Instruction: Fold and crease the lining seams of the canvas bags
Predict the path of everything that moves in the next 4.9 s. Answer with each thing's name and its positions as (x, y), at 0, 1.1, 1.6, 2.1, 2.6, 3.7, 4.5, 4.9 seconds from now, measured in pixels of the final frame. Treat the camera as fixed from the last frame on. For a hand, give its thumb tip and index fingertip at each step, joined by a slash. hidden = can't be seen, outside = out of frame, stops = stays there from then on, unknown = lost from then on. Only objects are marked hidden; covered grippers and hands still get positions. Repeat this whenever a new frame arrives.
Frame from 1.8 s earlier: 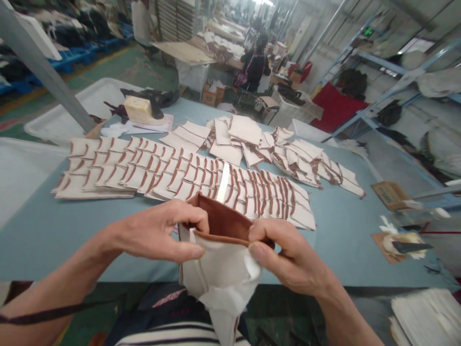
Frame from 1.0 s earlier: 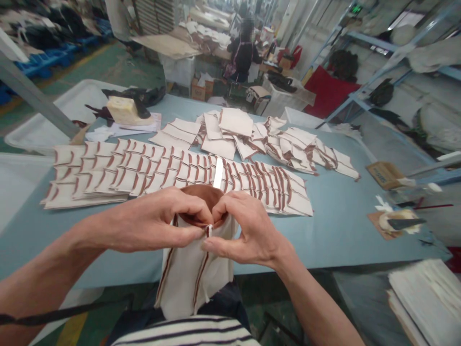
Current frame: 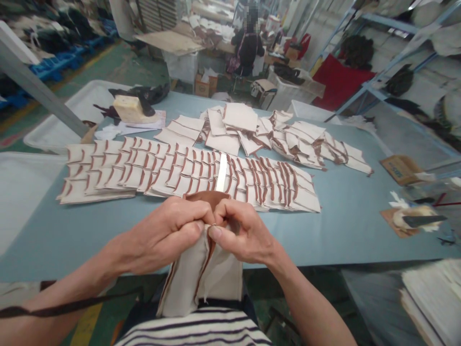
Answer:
cream canvas bag with brown lining: (202, 261) (200, 283) (205, 297) (214, 315) (224, 307) (224, 290) (226, 294) (231, 276)
left hand: (201, 221)/(202, 246) (203, 240)/(191, 254) (211, 251)/(198, 266) (212, 271)/(203, 287) (221, 267)/(216, 284) (215, 249)/(205, 265) (217, 237)/(204, 253) (218, 218)/(210, 238)
right hand: (208, 230)/(223, 232) (210, 244)/(208, 251) (223, 242)/(223, 263) (233, 268)/(229, 278) (240, 265)/(236, 273) (236, 242)/(238, 256) (224, 248)/(237, 245) (227, 229)/(235, 229)

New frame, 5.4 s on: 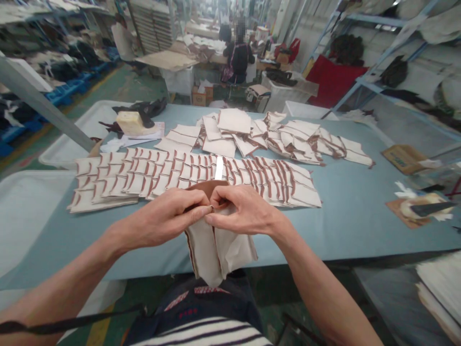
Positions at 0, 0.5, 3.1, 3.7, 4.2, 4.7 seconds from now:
cream canvas bag with brown lining: (218, 240) (203, 273) (206, 249) (204, 252) (194, 217) (207, 231)
left hand: (209, 209)/(196, 223) (206, 218)/(187, 235) (199, 220)/(198, 233) (199, 223)/(197, 241) unknown
right hand: (209, 215)/(222, 212) (201, 237)/(229, 230) (223, 218)/(217, 228) (218, 225)/(223, 236) (203, 268)/(231, 266) (207, 249)/(219, 273)

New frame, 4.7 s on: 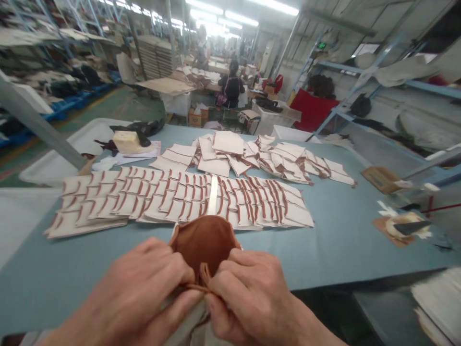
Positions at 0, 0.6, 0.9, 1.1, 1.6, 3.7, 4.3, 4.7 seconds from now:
cream canvas bag with brown lining: (203, 264) (189, 298) (183, 318) (182, 342) outside outside outside outside
left hand: (185, 280)/(175, 305) (178, 276)/(183, 280) (186, 283)/(184, 291) (182, 285)/(181, 306) (176, 291)/(175, 302) unknown
right hand: (204, 286)/(216, 313) (217, 229)/(214, 238) (220, 235)/(216, 244) (214, 265)/(209, 262) (189, 299)/(197, 303) (193, 309)/(204, 304) (221, 313)/(218, 325) (224, 306)/(222, 321)

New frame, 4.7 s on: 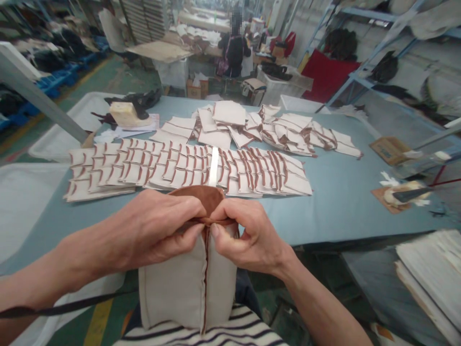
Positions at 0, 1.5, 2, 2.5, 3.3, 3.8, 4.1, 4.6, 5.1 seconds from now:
cream canvas bag with brown lining: (190, 269) (192, 243) (179, 228) (175, 241) (192, 232) (187, 237) (182, 232) (183, 240) (178, 247)
left hand: (194, 223)/(188, 238) (199, 202)/(189, 210) (189, 193)/(173, 198) (180, 204)/(182, 220) (191, 196)/(180, 208) (198, 203)/(186, 213) (195, 201)/(185, 212) (196, 208)/(193, 212) (191, 208)/(183, 218)
right hand: (219, 227)/(217, 238) (207, 200)/(213, 206) (199, 193)/(199, 201) (192, 206)/(197, 212) (213, 188)/(215, 196) (207, 186)/(208, 193) (189, 208)/(208, 203) (193, 207)/(209, 205) (188, 210)/(204, 208)

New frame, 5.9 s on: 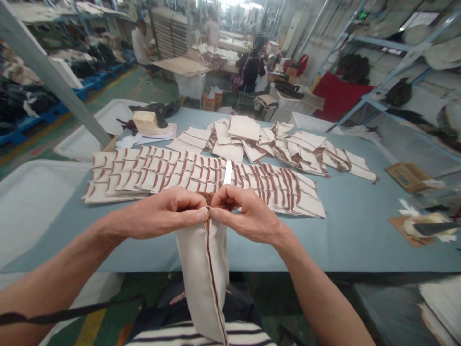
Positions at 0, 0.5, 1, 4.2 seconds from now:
cream canvas bag with brown lining: (204, 259) (211, 245) (208, 260) hidden
left hand: (213, 217)/(185, 226) (205, 208)/(191, 227) (207, 228)/(191, 245) unknown
right hand: (206, 213)/(217, 214) (202, 212)/(214, 211) (205, 225)/(208, 221) (227, 207)/(229, 210)

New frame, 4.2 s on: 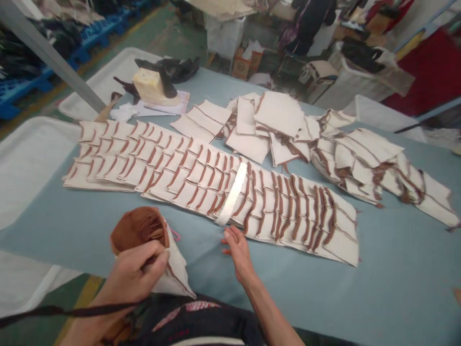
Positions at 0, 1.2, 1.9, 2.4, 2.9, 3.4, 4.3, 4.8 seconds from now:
white fabric strip: (233, 194) (251, 205) (250, 208) (238, 220) (228, 252) (234, 293) outside (238, 332)
right hand: (225, 231)/(228, 227) (250, 218)/(244, 231) (250, 231)/(243, 247) (224, 263)/(230, 272) (214, 298)/(218, 300) (235, 319)/(231, 332) outside/(236, 339) (282, 298)/(276, 287)

